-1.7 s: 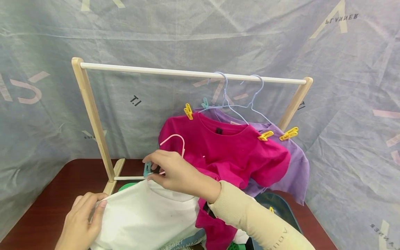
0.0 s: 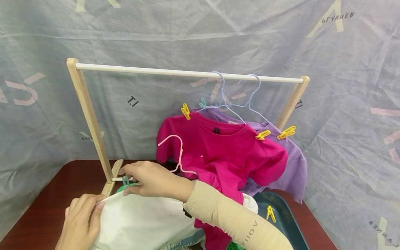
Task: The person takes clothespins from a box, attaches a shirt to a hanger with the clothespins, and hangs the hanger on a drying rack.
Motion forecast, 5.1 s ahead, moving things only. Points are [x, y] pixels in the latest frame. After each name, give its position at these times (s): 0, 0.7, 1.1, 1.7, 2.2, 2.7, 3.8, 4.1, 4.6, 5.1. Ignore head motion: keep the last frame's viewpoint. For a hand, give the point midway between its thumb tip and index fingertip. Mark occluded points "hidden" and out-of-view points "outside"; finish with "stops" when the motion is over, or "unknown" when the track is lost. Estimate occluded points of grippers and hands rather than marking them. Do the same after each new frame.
white printed T-shirt: [162, 222] [163, 222] [163, 222] [164, 223] [164, 222] [164, 222] [172, 224] stops
pink wire hanger: [179, 167] [180, 146] [179, 168] stops
right hand: [123, 186] [150, 171] [184, 171] [212, 190] [223, 195] [224, 198] [234, 158] [243, 169] [257, 187] [263, 201]

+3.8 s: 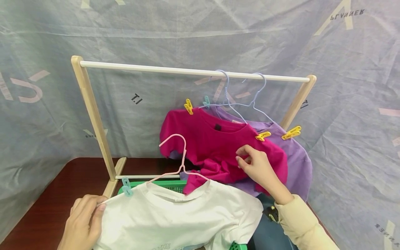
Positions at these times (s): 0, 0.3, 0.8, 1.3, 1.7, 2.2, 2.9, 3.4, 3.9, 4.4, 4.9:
yellow clothespin: [273, 216] [273, 216] [273, 216] [273, 216] [273, 216] [271, 211] [268, 209] [267, 208] [269, 211] [273, 209] [272, 206]
right hand: [238, 158] [247, 169] [260, 187] [267, 202] [268, 209] [268, 215] [271, 221] [274, 216] [274, 214] [274, 209] [269, 207]

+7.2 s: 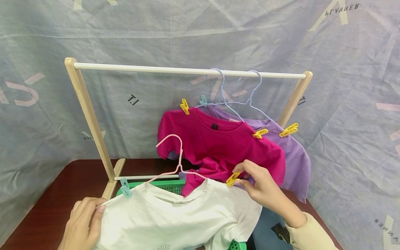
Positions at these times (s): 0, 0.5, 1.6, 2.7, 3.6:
teal clothespin: [125, 187] [125, 188] [125, 189] [125, 188] [126, 172]
yellow clothespin: [233, 178] [229, 181] [228, 183] [228, 183] [234, 167]
white printed T-shirt: [174, 224] [174, 224] [174, 225] [174, 224] [177, 214]
pink wire hanger: [180, 169] [180, 168] [180, 168] [180, 169] [182, 152]
left hand: [103, 207] [103, 207] [103, 207] [103, 207] [105, 187]
right hand: [234, 179] [232, 180] [231, 183] [245, 197] [252, 179]

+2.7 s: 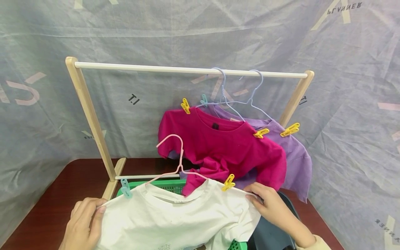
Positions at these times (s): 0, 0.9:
teal clothespin: [126, 188] [126, 171]
yellow clothespin: [229, 183] [234, 167]
white printed T-shirt: [175, 224] [178, 214]
pink wire hanger: [181, 169] [182, 152]
left hand: [104, 207] [106, 186]
right hand: [246, 197] [253, 179]

